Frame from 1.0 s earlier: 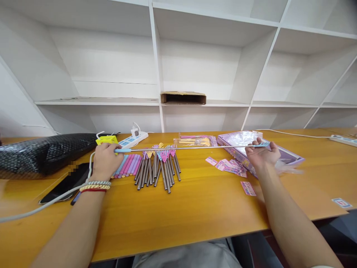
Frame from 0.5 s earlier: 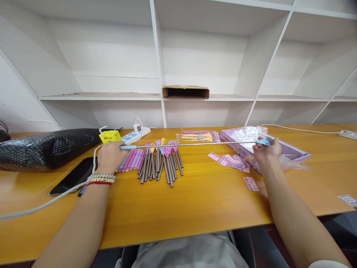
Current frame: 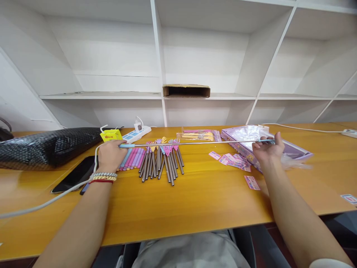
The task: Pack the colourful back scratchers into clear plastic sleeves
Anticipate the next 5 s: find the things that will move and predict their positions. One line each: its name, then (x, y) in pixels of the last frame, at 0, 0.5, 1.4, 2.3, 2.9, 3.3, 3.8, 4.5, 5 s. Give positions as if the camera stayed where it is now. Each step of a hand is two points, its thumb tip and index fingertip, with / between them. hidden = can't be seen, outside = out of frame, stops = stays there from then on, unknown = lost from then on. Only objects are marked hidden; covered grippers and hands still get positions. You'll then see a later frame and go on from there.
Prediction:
blue telescopic back scratcher: (195, 144) (190, 141) (192, 143) (197, 145) (194, 157) (192, 162) (199, 141) (197, 140) (188, 157)
left hand: (126, 147)/(125, 142) (125, 139)/(117, 141) (117, 142)/(118, 138) (142, 153)/(134, 154) (181, 165)/(173, 162) (189, 169)/(185, 165) (157, 149)/(157, 148) (146, 145)/(146, 146) (182, 161)/(177, 162)
right hand: (279, 133)/(271, 140) (272, 134)/(267, 135) (273, 138)/(272, 141) (268, 134)/(263, 134) (213, 149)/(211, 149) (201, 159)/(197, 159) (260, 127)/(256, 133) (261, 130)/(261, 134) (206, 150)/(204, 151)

